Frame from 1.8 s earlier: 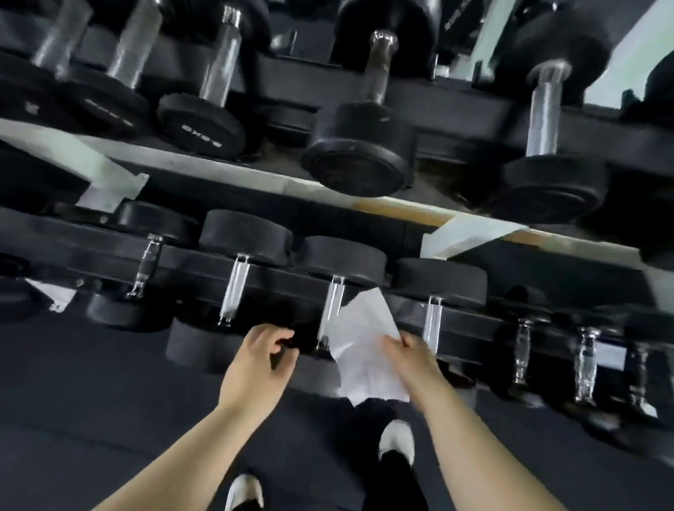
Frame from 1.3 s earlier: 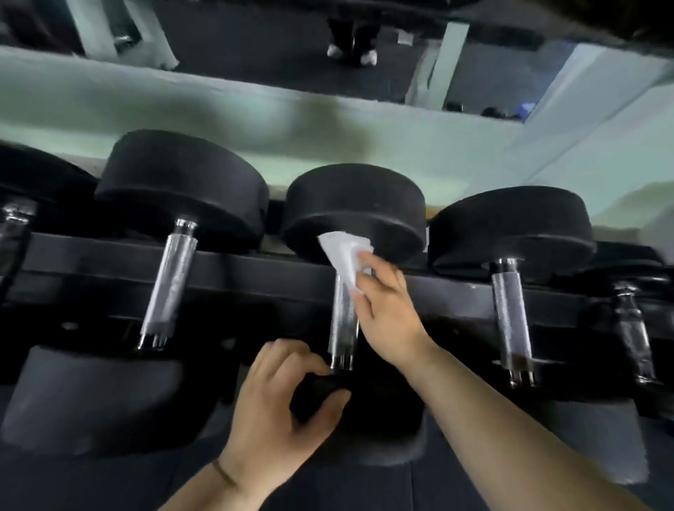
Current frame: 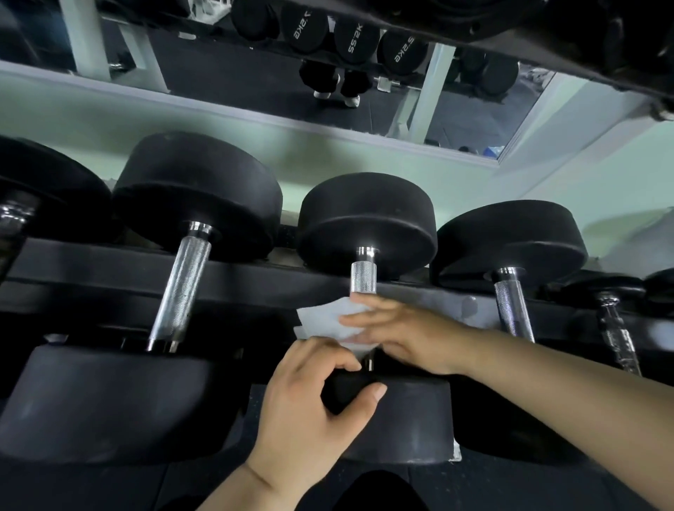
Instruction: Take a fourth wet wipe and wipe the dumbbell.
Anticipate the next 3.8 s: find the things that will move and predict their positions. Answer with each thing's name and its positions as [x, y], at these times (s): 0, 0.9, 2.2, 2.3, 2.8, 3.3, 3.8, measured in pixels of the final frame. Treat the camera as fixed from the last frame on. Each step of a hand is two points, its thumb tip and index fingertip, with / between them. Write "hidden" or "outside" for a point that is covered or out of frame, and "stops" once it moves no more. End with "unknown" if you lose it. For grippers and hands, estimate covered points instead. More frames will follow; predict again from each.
white wet wipe: [332, 322] [377, 310] [370, 334] [385, 336] [342, 313] [343, 287] [365, 319]
left hand: [380, 383]/[359, 366] [372, 375]/[361, 361] stops
right hand: [370, 340]/[346, 339] [384, 290]/[375, 293] [358, 318]/[351, 319] [376, 320]/[368, 319] [332, 325]/[324, 305] [353, 308]/[354, 300] [369, 317]/[363, 311]

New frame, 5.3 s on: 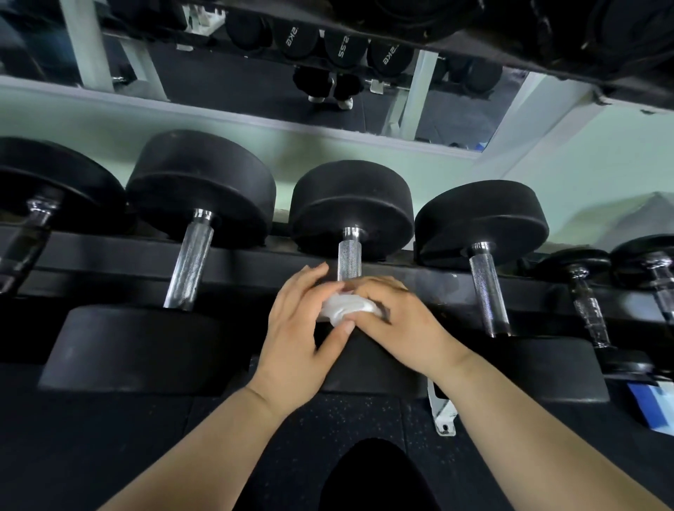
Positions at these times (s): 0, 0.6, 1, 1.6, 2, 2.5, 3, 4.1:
white wet wipe: [349, 308] [326, 283] [328, 302] [333, 291] [331, 304] [331, 279] [317, 277] [163, 208]
left hand: [351, 319]/[345, 284] [336, 274]/[331, 274] [346, 288]/[335, 291] [348, 272]/[338, 271] [348, 291]/[340, 290] [348, 264]/[340, 263] [323, 256]/[319, 248] [149, 292]/[155, 312]
right hand: [340, 311]/[337, 306] [378, 300]/[362, 306] [380, 301]/[368, 312] [386, 303]/[371, 312] [381, 303]/[367, 316] [385, 304]/[366, 317] [373, 299]/[368, 314] [186, 219]/[173, 220]

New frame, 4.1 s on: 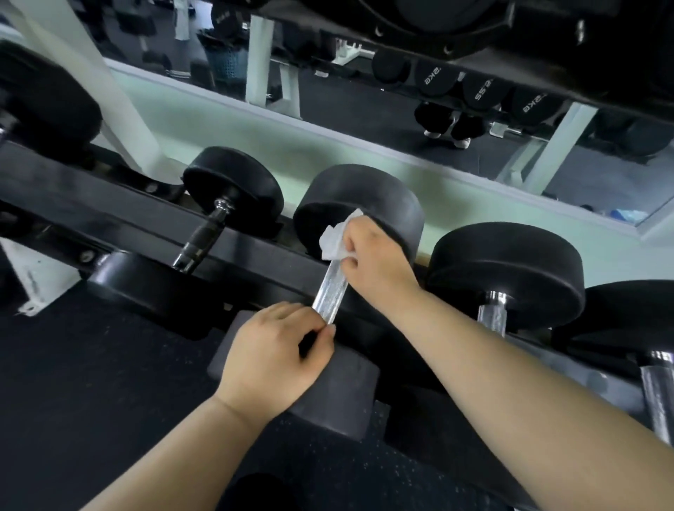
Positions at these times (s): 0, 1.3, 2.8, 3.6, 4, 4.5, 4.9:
white wet wipe: [338, 238] [354, 262] [315, 262] [327, 261] [355, 227] [129, 188] [209, 233]
left hand: [327, 322]/[319, 339] [323, 318]/[309, 337] [324, 319]/[310, 339] [314, 325]/[323, 312] [366, 232]/[351, 173] [119, 187]/[95, 175] [203, 234]/[204, 221]
right hand: [351, 251]/[347, 253] [377, 272]/[362, 270] [321, 271]/[319, 281] [344, 269]/[335, 262] [353, 207]/[334, 170] [361, 265]/[347, 266] [304, 296]/[299, 319]

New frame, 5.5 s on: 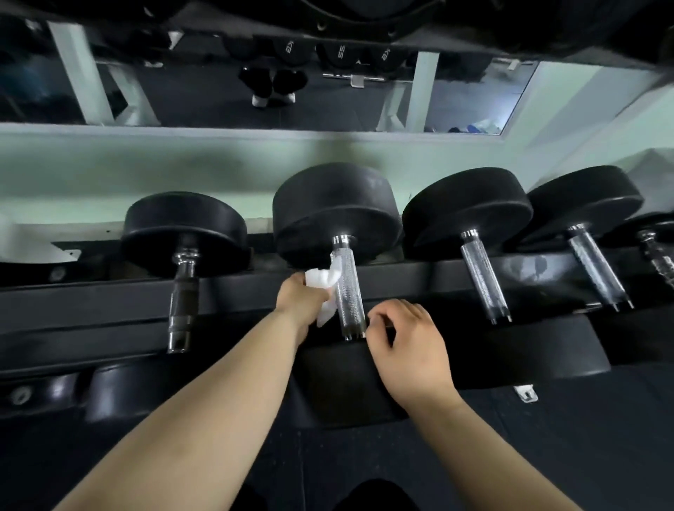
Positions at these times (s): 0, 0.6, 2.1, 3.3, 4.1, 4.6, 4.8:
white wet wipe: [325, 289] [328, 308] [331, 309] [175, 294] [160, 312] [156, 330] [182, 293]
left hand: [328, 290]/[326, 281] [327, 302]/[342, 300] [326, 308]/[332, 327] [146, 366]/[139, 354] [153, 368]/[140, 355] [154, 365]/[145, 350] [154, 366]/[144, 351]
right hand: [371, 312]/[367, 320] [369, 316]/[365, 328] [373, 312]/[369, 325] [180, 259]/[163, 258] [177, 311]/[172, 308] [182, 339]/[189, 340] [198, 280]/[191, 278]

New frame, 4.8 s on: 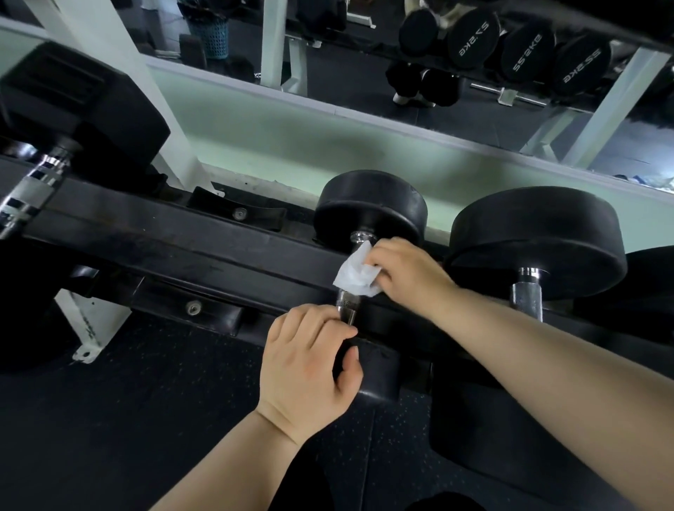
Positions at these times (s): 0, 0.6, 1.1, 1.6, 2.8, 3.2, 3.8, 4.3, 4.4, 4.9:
white wet wipe: [357, 273] [369, 306] [369, 292] [380, 270] [306, 252] [338, 268] [337, 270] [339, 273] [333, 289] [362, 273]
left hand: [352, 342]/[349, 325] [351, 340]/[349, 324] [352, 341]/[349, 325] [351, 343]/[350, 324] [295, 255]/[282, 263] [356, 250]/[341, 255] [358, 258]/[342, 263] [358, 261]/[337, 265] [351, 296]/[336, 296] [341, 275]/[354, 273]
right hand: [377, 266]/[367, 261] [363, 309]/[368, 305] [354, 283]/[355, 284] [380, 281]/[366, 272] [381, 301]/[368, 292] [380, 325]/[353, 332] stops

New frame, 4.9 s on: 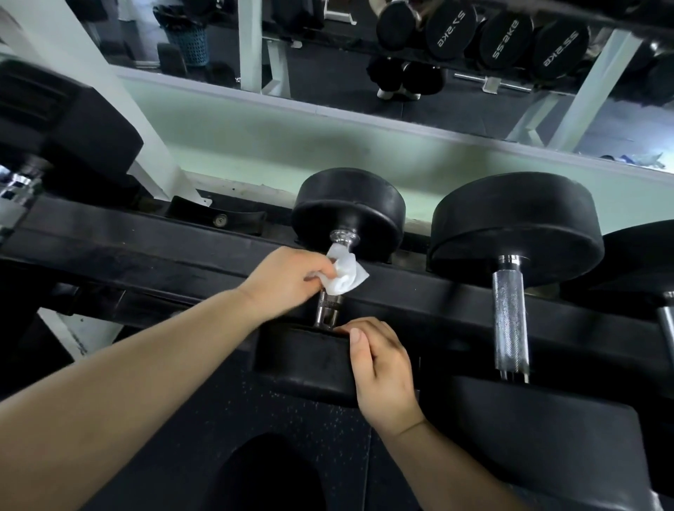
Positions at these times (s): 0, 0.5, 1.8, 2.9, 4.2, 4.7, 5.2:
white wet wipe: [342, 272] [341, 280] hidden outside outside [16, 207] [5, 205]

